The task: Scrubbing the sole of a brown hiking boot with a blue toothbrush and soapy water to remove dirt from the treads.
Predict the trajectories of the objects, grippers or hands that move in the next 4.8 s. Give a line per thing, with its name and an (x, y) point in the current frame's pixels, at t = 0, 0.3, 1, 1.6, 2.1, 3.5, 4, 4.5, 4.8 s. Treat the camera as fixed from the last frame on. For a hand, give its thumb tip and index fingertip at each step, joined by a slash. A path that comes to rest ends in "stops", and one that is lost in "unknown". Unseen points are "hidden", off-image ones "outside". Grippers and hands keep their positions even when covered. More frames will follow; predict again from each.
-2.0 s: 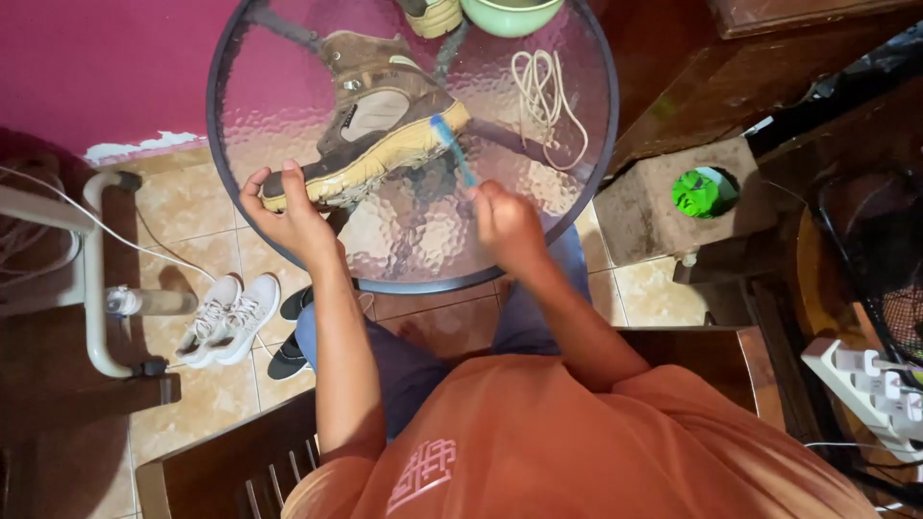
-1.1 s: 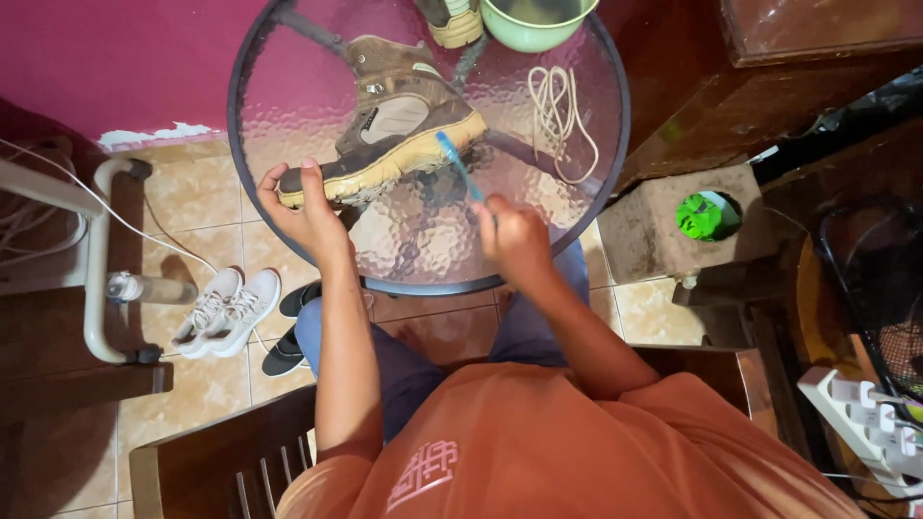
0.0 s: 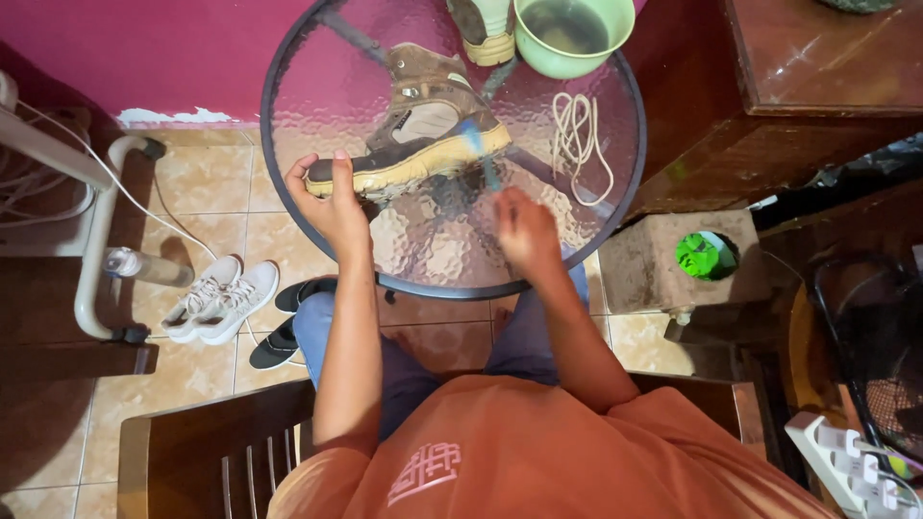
blue toothbrush: (486, 163) (475, 164) (474, 164) (454, 178) (498, 168) (509, 165) (480, 183) (445, 183) (462, 181)
right hand: (495, 199)/(498, 210) (477, 200)/(483, 212) (486, 206)/(492, 215) (471, 216)/(479, 225) (508, 206)/(515, 214) (511, 203)/(520, 205) (493, 225)/(501, 233) (458, 222)/(471, 228) (476, 220)/(482, 229)

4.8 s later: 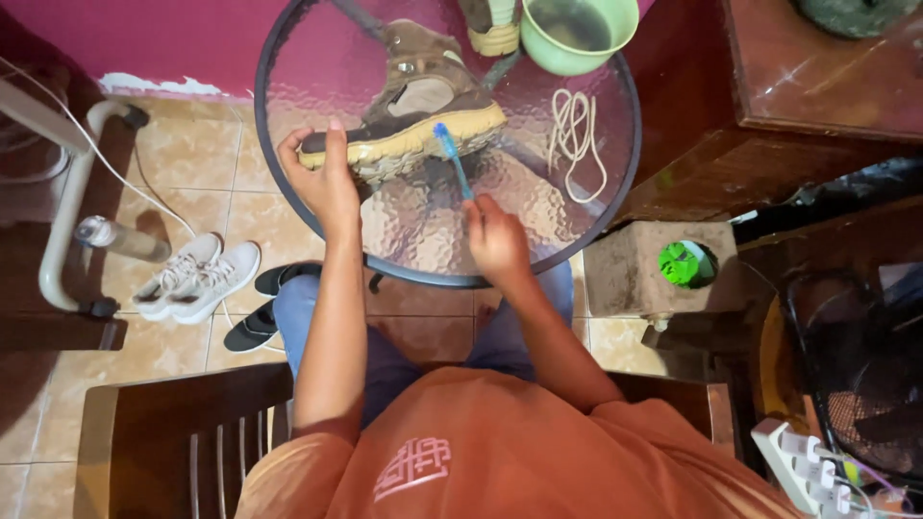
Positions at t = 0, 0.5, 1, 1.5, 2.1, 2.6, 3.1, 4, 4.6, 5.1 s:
blue toothbrush: (457, 166) (445, 157) (403, 169) (379, 194) (384, 180) (454, 167) (471, 153) (453, 140) stops
left hand: (330, 123)/(303, 130) (331, 131)/(303, 136) (314, 140)/(303, 138) (305, 142)/(304, 137) (289, 158)/(312, 142) (351, 138)/(305, 137) (351, 139)/(305, 136) (357, 149)/(320, 134) stops
right hand: (469, 206)/(474, 216) (458, 194)/(463, 204) (417, 208)/(430, 220) (401, 229)/(417, 231) (403, 215)/(415, 218) (474, 197)/(482, 209) (491, 187)/(498, 200) (479, 115)/(475, 100) (467, 112)/(456, 99) (472, 116)/(481, 103)

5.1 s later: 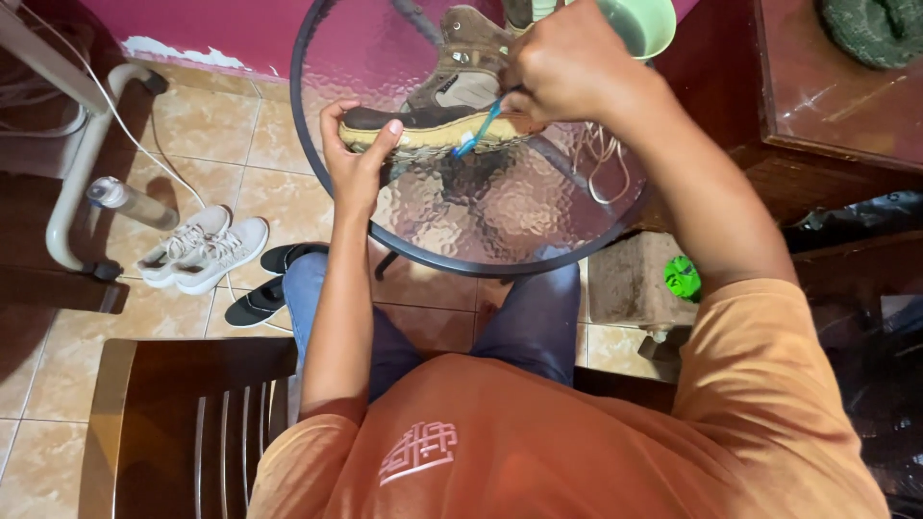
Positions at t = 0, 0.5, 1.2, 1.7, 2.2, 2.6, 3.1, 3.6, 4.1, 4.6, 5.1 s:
blue toothbrush: (486, 124) (484, 125) (505, 110) (505, 130) (513, 129) (520, 125) (513, 121) (507, 131) (518, 126) (559, 112) (702, 12)
right hand: (510, 101)/(520, 89) (508, 109)/(521, 96) (537, 92)/(549, 64) (524, 116)/(545, 97) (521, 132)/(551, 85) (548, 97)/(572, 79) (538, 114)/(550, 80) (523, 125)/(545, 86) (530, 117)/(553, 95) (583, 105)/(597, 83) (722, 12)/(740, 4)

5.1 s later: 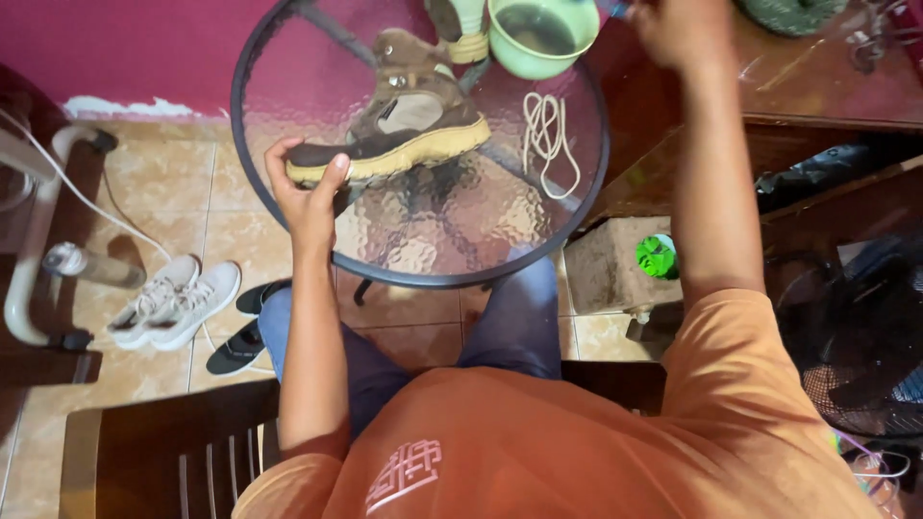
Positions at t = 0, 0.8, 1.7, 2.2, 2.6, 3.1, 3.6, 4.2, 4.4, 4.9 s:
brown hiking boot: (398, 118) (393, 115) (391, 120) (389, 120) (388, 121) (388, 122) (405, 137) (413, 123) (402, 128) (399, 131)
blue toothbrush: (616, 9) (566, 5) (589, 53) (602, 41) (608, 8) (603, 21) (575, 80) (588, 94) (593, 95) (574, 97)
left hand: (339, 158)/(302, 142) (338, 159)/(298, 142) (336, 160)/(296, 145) (336, 159)/(297, 146) (336, 161)/(296, 145) (338, 163)/(294, 143) (370, 195)/(308, 158) (399, 180)/(354, 131) (430, 136)/(410, 100) (422, 121)/(425, 120)
right hand: (634, 6)/outside (603, 6)/(603, 2) (611, 54)/(607, 53) (641, 52)/(620, 56) (632, 31)/(623, 22) (622, 55)/(619, 34) (580, 121)/(583, 98) (589, 134)/(592, 117) (588, 133)/(585, 124) (576, 136)/(577, 126)

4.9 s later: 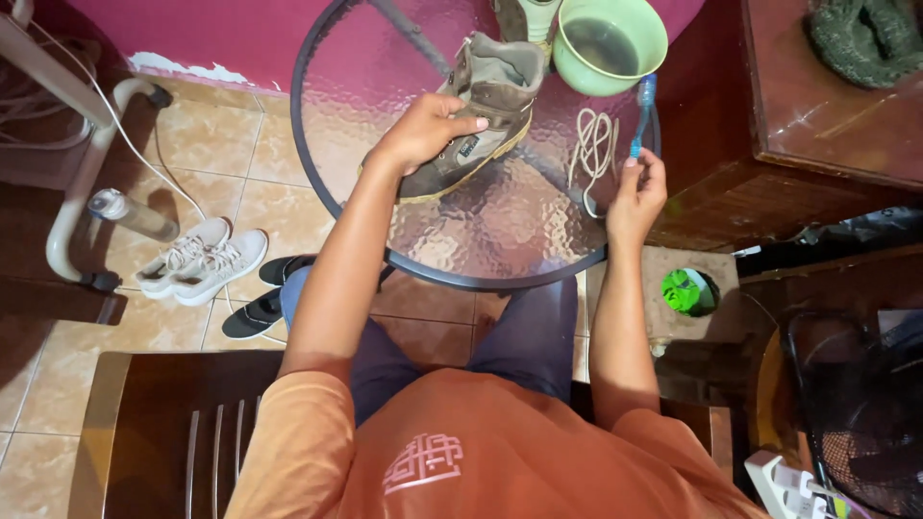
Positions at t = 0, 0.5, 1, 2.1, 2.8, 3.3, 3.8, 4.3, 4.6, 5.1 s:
blue toothbrush: (642, 121) (483, 164) (477, 163) (470, 160) (479, 157) (484, 167) (492, 174) (482, 149) (468, 184) (460, 199)
left hand: (487, 124)/(489, 123) (471, 110)/(480, 120) (465, 99)/(476, 118) (480, 116)/(473, 122) (475, 119)/(471, 130) (477, 119)/(470, 132) (477, 118)/(462, 133) (479, 118)/(456, 131) (480, 117)/(441, 122) (480, 116)/(446, 124)
right hand: (636, 160)/(639, 150) (508, 184)/(506, 173) (506, 178)/(504, 192) (495, 173)/(497, 188) (507, 169)/(499, 176) (511, 179)/(504, 182) (514, 180)/(512, 181) (508, 164)/(505, 164) (492, 194)/(493, 199) (486, 203)/(488, 203)

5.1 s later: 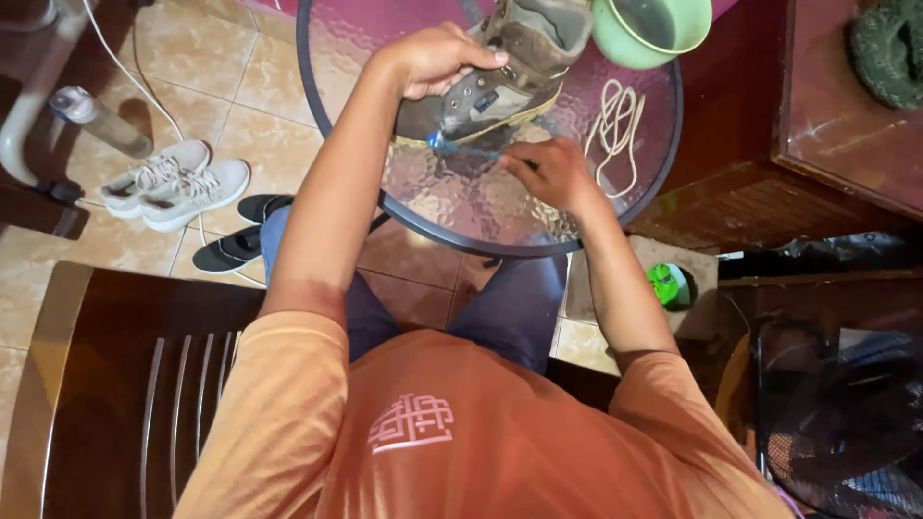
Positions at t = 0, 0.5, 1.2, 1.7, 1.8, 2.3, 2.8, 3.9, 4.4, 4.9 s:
brown hiking boot: (490, 76) (488, 79) (487, 80) (489, 77) (492, 76) (493, 76) (496, 75) (491, 77) (510, 77) (507, 68)
blue toothbrush: (473, 151) (473, 146) (474, 139) (530, 100) (502, 122) (500, 133) (494, 117) (528, 110) (516, 123) (530, 96)
left hand: (511, 61)/(472, 64) (508, 63)/(476, 69) (507, 63)/(483, 74) (508, 60)/(479, 76) (510, 60)/(460, 59) (507, 60)/(463, 64) (515, 36)/(472, 66) (504, 46)/(496, 72) (547, 31)/(545, 48) (521, 43)/(525, 49)
right hand: (501, 159)/(501, 161) (499, 150)/(504, 154) (499, 153)/(501, 157) (554, 122)/(552, 128) (527, 148)/(517, 152) (524, 149)/(527, 164) (520, 141)/(513, 153) (536, 151)/(531, 161) (520, 162)/(520, 172) (531, 137)/(525, 160)

